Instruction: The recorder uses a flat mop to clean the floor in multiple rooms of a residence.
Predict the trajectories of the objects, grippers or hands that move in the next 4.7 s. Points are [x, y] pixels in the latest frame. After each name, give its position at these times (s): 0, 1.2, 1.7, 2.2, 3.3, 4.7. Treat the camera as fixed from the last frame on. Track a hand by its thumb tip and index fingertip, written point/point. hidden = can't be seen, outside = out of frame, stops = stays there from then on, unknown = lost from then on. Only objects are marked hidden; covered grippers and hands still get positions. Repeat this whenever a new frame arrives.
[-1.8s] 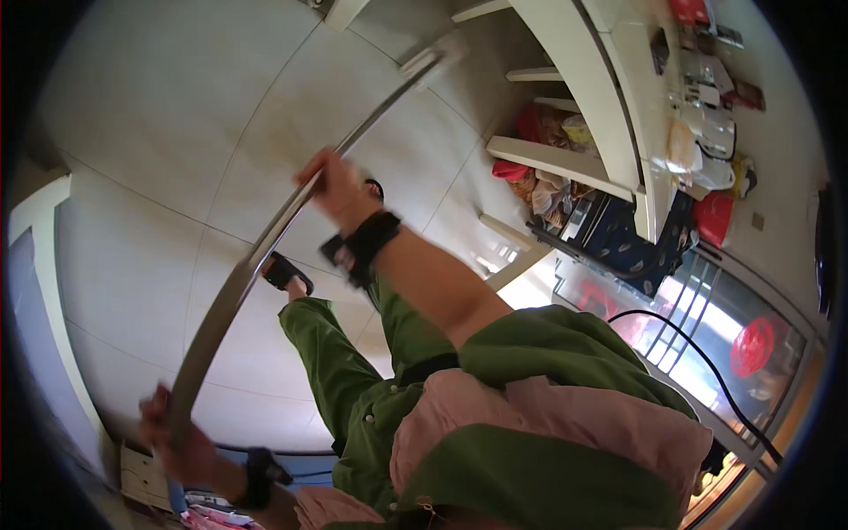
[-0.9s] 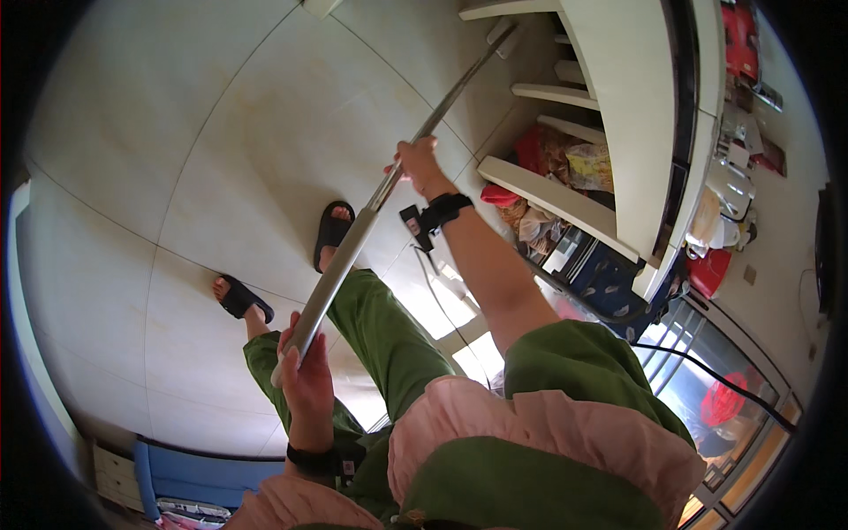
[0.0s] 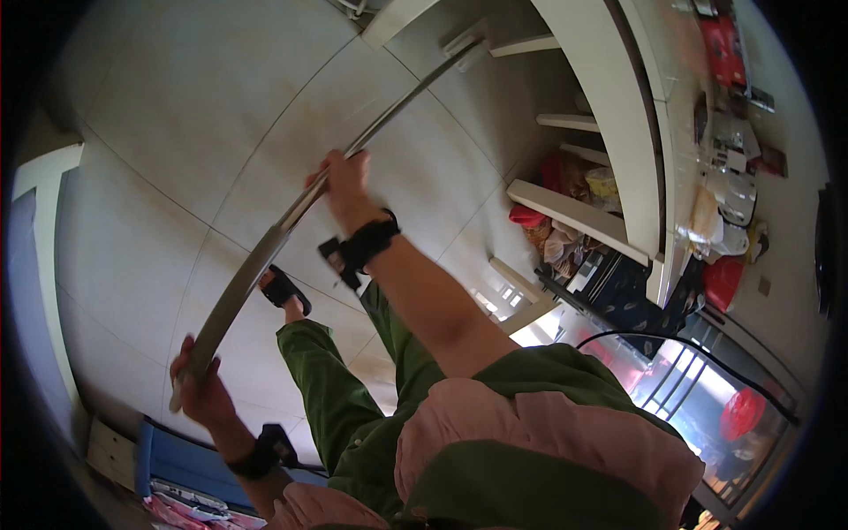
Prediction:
flat mop with long metal handle: [347, 152] [356, 175] [245, 311] [181, 381] [57, 337] hidden
cream wooden chair: [523, 302] [523, 302] [523, 302] [523, 302] [523, 302] [498, 365]
left hand: [185, 383]/[181, 357] [269, 378]/[271, 361] [197, 498]/[193, 484] unknown
right hand: [328, 156]/[342, 154] [346, 220]/[347, 195] [226, 349]/[232, 331] [165, 388]/[167, 390] [58, 289]/[68, 304] [515, 490]/[536, 489]

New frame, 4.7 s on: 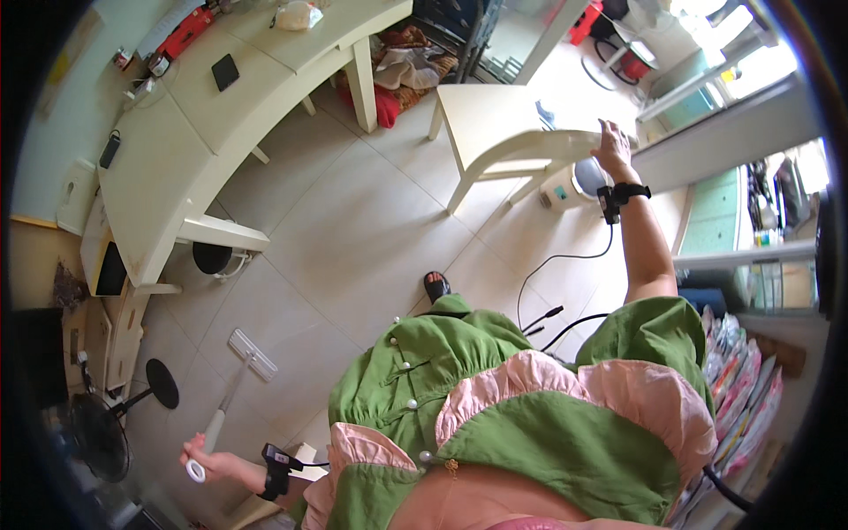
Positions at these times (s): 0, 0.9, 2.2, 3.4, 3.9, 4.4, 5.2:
flat mop with long metal handle: [228, 395] [221, 368] [178, 392] [219, 445] [188, 431] [158, 400] [178, 401]
cream wooden chair: [510, 139] [485, 173] [300, 177] [286, 175] stops
left hand: [183, 449]/[190, 446] [212, 434]/[218, 436] [203, 484]/[210, 478] outside outside [173, 511]/[179, 508] [176, 501]/[180, 499]
right hand: [596, 151]/[600, 124] [502, 181]/[495, 174] [256, 132]/[249, 137] [248, 440]/[256, 442] [215, 427]/[216, 428] [181, 384]/[182, 386] [202, 394]/[206, 396]

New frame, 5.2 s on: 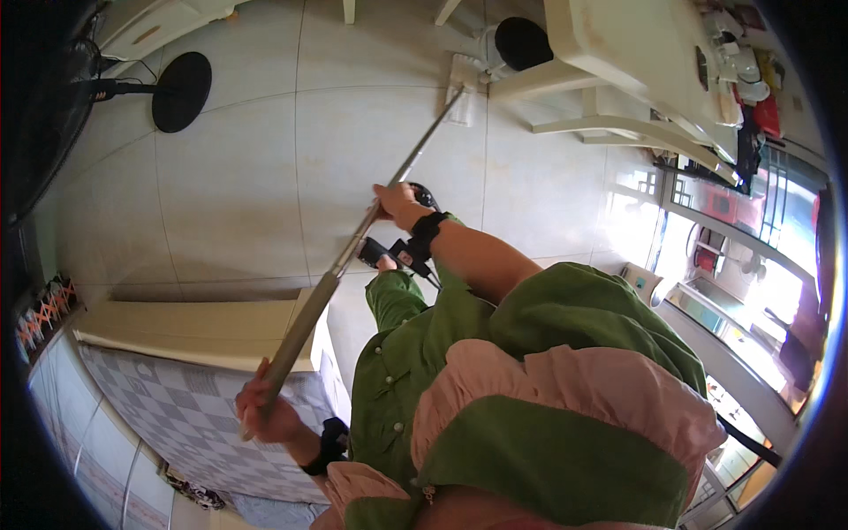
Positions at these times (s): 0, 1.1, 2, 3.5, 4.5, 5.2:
flat mop with long metal handle: [391, 188] [281, 259] [304, 215] [332, 110] [360, 95] [375, 152]
left hand: [251, 411]/[262, 403] [210, 488]/[215, 481] [245, 472]/[258, 471] [276, 285]/[280, 274] [354, 244]/[359, 236] [385, 360]/[392, 346]
right hand: [373, 186]/[377, 195] [270, 251]/[274, 256] [300, 256]/[301, 249] [349, 95]/[352, 100] [369, 93]/[380, 91] [374, 173]/[386, 158]

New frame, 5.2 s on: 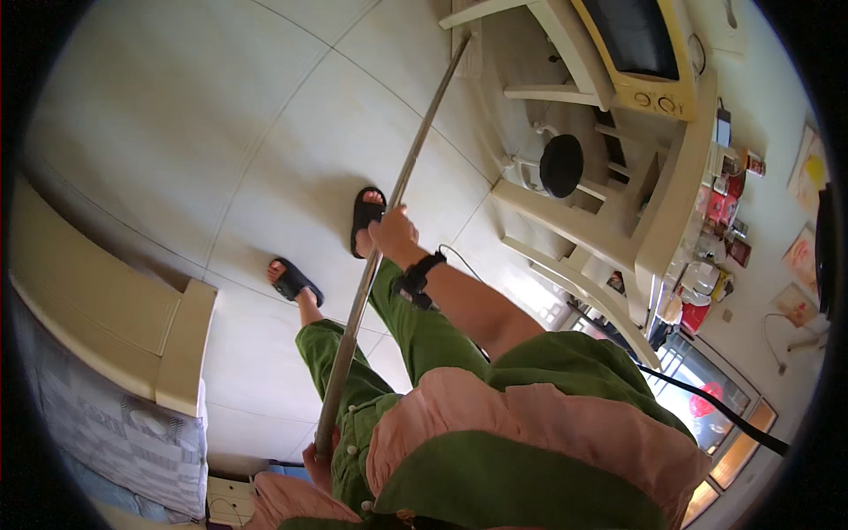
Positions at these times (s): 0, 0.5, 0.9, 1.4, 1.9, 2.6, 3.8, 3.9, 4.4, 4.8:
flat mop with long metal handle: [395, 205] [310, 293] [281, 191] [215, 250] [228, 176] [317, 90] [228, 393] [253, 391] [330, 363] hidden
left hand: [304, 448]/[313, 432] [297, 524]/[292, 515] [197, 502]/[186, 480] outside [191, 498]/[175, 484] [265, 290]/[269, 273] outside unknown
right hand: [377, 227]/[397, 216] [287, 324]/[316, 308] [259, 187]/[276, 192] [201, 293]/[233, 257] [215, 170]/[226, 177] [329, 77]/[335, 76] [224, 334]/[225, 338] [266, 293]/[252, 302] [328, 291]/[354, 251] [125, 206]/[141, 183]

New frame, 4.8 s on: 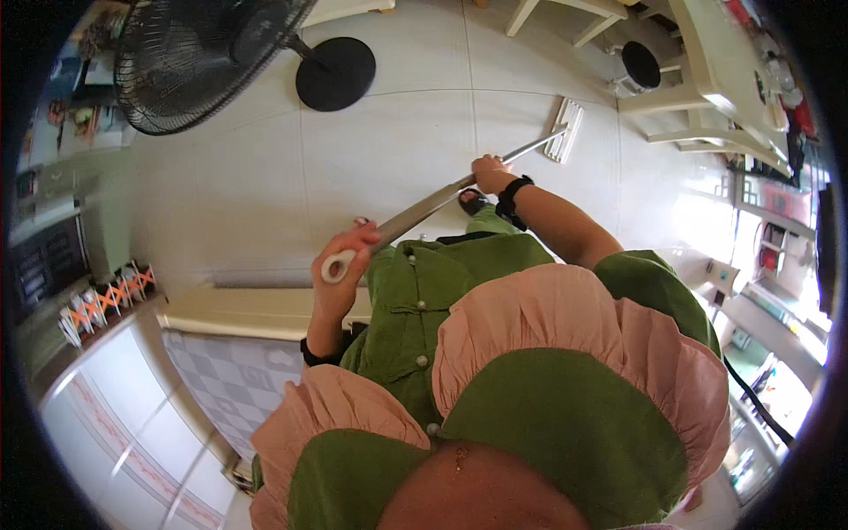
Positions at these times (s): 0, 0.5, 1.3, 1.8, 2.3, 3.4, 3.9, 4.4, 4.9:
flat mop with long metal handle: [477, 176] [271, 251] [400, 163] [516, 180] [280, 203] [448, 212] [396, 250] [239, 225] [238, 227]
left hand: [370, 254]/[372, 253] [157, 397]/[163, 392] [229, 239]/[227, 233] [360, 215]/[364, 202] [119, 262]/[113, 245] [280, 229]/[286, 207] [234, 254]/[244, 235] [114, 233]/[116, 217] [109, 249]/[110, 236]
right hand: [481, 184]/[480, 175] [248, 296]/[253, 288] [380, 167]/[380, 164] [491, 179]/[490, 178] [255, 215]/[256, 210] [430, 204]/[435, 197] [380, 237]/[382, 238] [218, 223]/[226, 219] [207, 230]/[208, 228]

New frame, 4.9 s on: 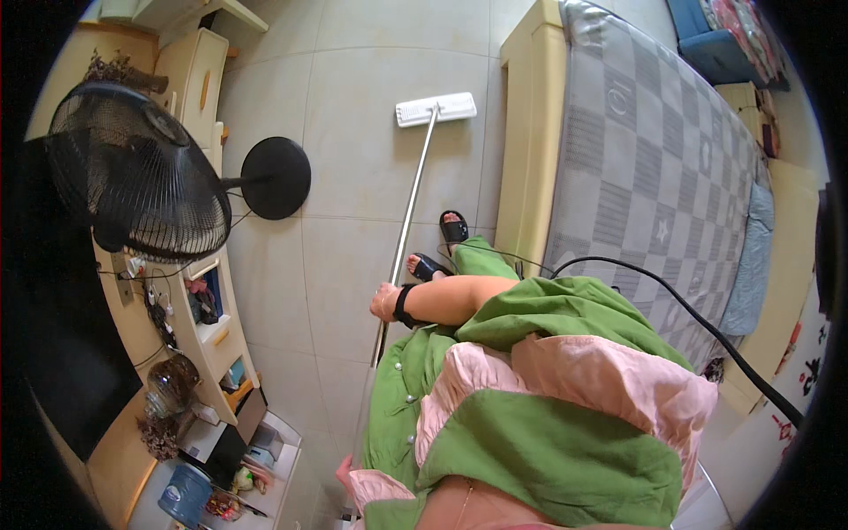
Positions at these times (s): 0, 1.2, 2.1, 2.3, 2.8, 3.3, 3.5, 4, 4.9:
flat mop with long metal handle: [395, 272] [433, 188] [369, 343] [335, 373] [317, 409] [389, 337] [364, 340] [340, 429] [306, 239]
left hand: [362, 463]/[349, 456] [371, 371]/[362, 379] [284, 462]/[271, 458] [269, 498]/[258, 495] outside [321, 477]/[321, 472] [320, 485]/[326, 485] outside [270, 391]/[269, 389]
right hand: [387, 315]/[386, 314] [422, 215]/[422, 216] [359, 361]/[358, 359] [327, 395]/[324, 393] [311, 421]/[309, 419] [390, 302]/[382, 300] [369, 332]/[366, 327] [357, 456]/[351, 453] [332, 226]/[323, 218]

